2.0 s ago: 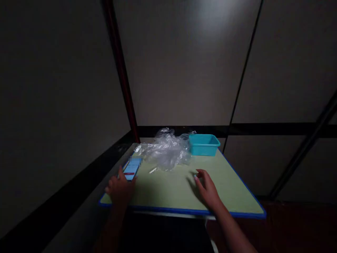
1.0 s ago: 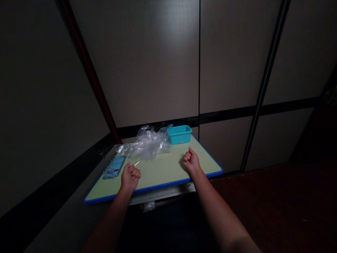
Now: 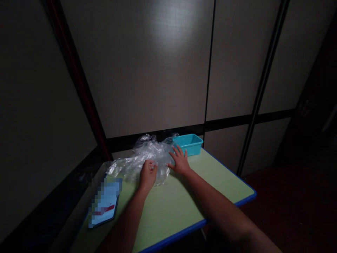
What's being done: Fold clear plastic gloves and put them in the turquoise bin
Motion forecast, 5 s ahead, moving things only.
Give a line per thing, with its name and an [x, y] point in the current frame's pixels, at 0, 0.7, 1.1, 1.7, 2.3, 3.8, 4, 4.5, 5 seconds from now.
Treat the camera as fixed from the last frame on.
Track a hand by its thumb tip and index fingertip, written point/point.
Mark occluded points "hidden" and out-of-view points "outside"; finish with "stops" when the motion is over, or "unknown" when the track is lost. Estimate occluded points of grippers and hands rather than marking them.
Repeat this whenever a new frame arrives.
clear plastic glove: [162, 167] [162, 174] [168, 184] [162, 187] [162, 189] [168, 184] [169, 184] [168, 184] [167, 186]
left hand: [157, 165]/[154, 164] [163, 176]/[159, 163] [160, 168]/[160, 172] [161, 169]/[158, 172] [165, 176]/[162, 176] [163, 173]/[158, 170] [163, 177]/[160, 174] [161, 175]/[158, 176] [155, 175]/[153, 176]
right hand: [168, 165]/[168, 154] [167, 158]/[167, 164] [176, 155]/[176, 164] [171, 166]/[171, 165] [176, 163]/[178, 164] [176, 160]/[178, 169] [179, 156]/[177, 165] [176, 161]/[180, 170] [182, 153]/[183, 169]

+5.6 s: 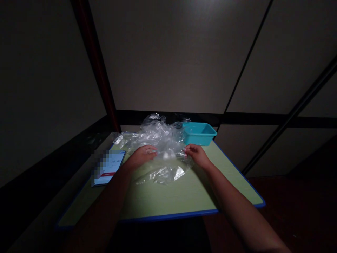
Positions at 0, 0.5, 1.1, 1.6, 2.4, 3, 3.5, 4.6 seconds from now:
clear plastic glove: [166, 166] [167, 167] [173, 172] [173, 173] [169, 175] [171, 175] [171, 175] [171, 179]
left hand: [158, 154]/[156, 152] [160, 155]/[156, 156] [169, 167]/[168, 163] [164, 164]/[167, 163] [165, 174]/[167, 166] [168, 182]/[170, 165] [167, 172]/[168, 162] [169, 199]/[170, 166]
right hand: [182, 149]/[185, 153] [182, 149]/[185, 153] [182, 156]/[183, 153] [186, 150]/[187, 152] [180, 166]/[178, 163] [178, 170]/[176, 165] [177, 166]/[176, 162] [176, 172]/[171, 158]

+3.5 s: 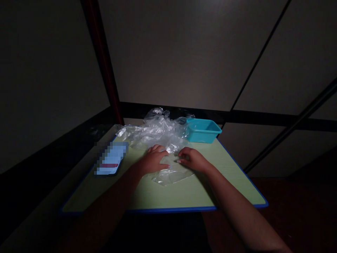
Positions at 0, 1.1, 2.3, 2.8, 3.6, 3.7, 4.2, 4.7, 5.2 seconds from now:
clear plastic glove: [172, 170] [173, 174] [171, 177] [165, 177] [165, 179] stops
left hand: [169, 167]/[170, 157] [169, 193]/[172, 161] [163, 167]/[159, 167] [149, 175]/[145, 179] [157, 177]/[159, 161] [158, 180]/[160, 163] [157, 176]/[157, 158] [167, 177]/[169, 152] [164, 174]/[166, 153]
right hand: [179, 161]/[178, 158] [177, 168]/[173, 154] [178, 168]/[173, 155] [176, 169]/[173, 156] [177, 178]/[169, 157] [178, 177]/[170, 156] [207, 139]/[223, 124] [178, 159]/[177, 159] [178, 172]/[182, 167]

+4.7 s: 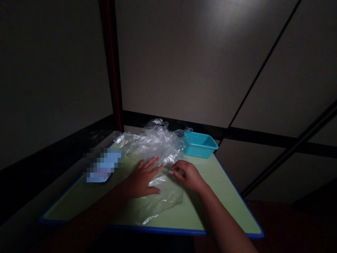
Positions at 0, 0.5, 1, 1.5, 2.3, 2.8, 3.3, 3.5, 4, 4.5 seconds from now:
clear plastic glove: [160, 195] [158, 194] [157, 193] [156, 190] [155, 194] [155, 191] [154, 190] [154, 190] [156, 191] [156, 190]
left hand: [159, 191]/[164, 164] [156, 188]/[160, 165] [156, 193]/[160, 169] [149, 178]/[152, 170] [157, 187]/[159, 169] [145, 161]/[145, 160] [145, 164]/[142, 166] [141, 159]/[139, 160] [147, 169]/[144, 173] [147, 170]/[145, 170]
right hand: [171, 173]/[171, 173] [171, 187]/[175, 182] [171, 193]/[172, 179] [173, 181]/[173, 176] [160, 185]/[158, 169] [179, 164]/[180, 164] [177, 170]/[180, 170] [177, 168]/[179, 169] [183, 171]/[180, 171] [178, 165]/[179, 167]

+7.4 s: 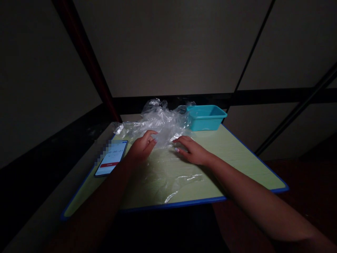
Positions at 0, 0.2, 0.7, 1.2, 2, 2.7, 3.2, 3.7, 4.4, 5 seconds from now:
clear plastic glove: [166, 173] [166, 173] [164, 175] [160, 174] [161, 168] [166, 164] [167, 164] [167, 165] [166, 164] [169, 163]
left hand: [156, 141]/[158, 136] [156, 145]/[156, 144] [160, 159]/[154, 153] [160, 144]/[154, 150] [164, 147]/[161, 153] [166, 160]/[162, 165] [168, 158]/[165, 161] [167, 161]/[164, 162] [165, 150]/[163, 144] [170, 175]/[171, 145]
right hand: [176, 151]/[172, 144] [175, 152]/[169, 144] [169, 167]/[163, 155] [176, 189]/[172, 187] [177, 184]/[167, 180] [178, 172]/[175, 162] [181, 175]/[182, 177] [182, 173]/[182, 173] [182, 167]/[179, 167] [183, 168]/[179, 166]

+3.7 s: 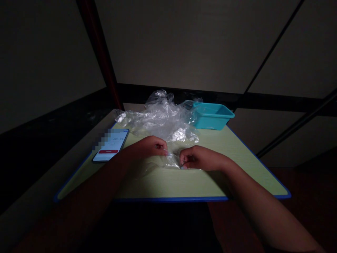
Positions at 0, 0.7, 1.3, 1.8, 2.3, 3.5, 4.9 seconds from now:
clear plastic glove: [168, 159] [167, 158] [171, 157] [171, 159] [171, 159] [168, 158] [176, 159]
left hand: [169, 155]/[166, 155] [168, 143]/[166, 137] [170, 169]/[174, 139] [169, 174]/[176, 142] [169, 175]/[176, 142] [157, 134]/[156, 133] [169, 172]/[171, 148]
right hand: [183, 168]/[183, 168] [184, 163]/[181, 162] [185, 164]/[180, 162] [186, 169]/[179, 162] [183, 165]/[179, 161] [182, 161]/[182, 156] [193, 170]/[196, 164]

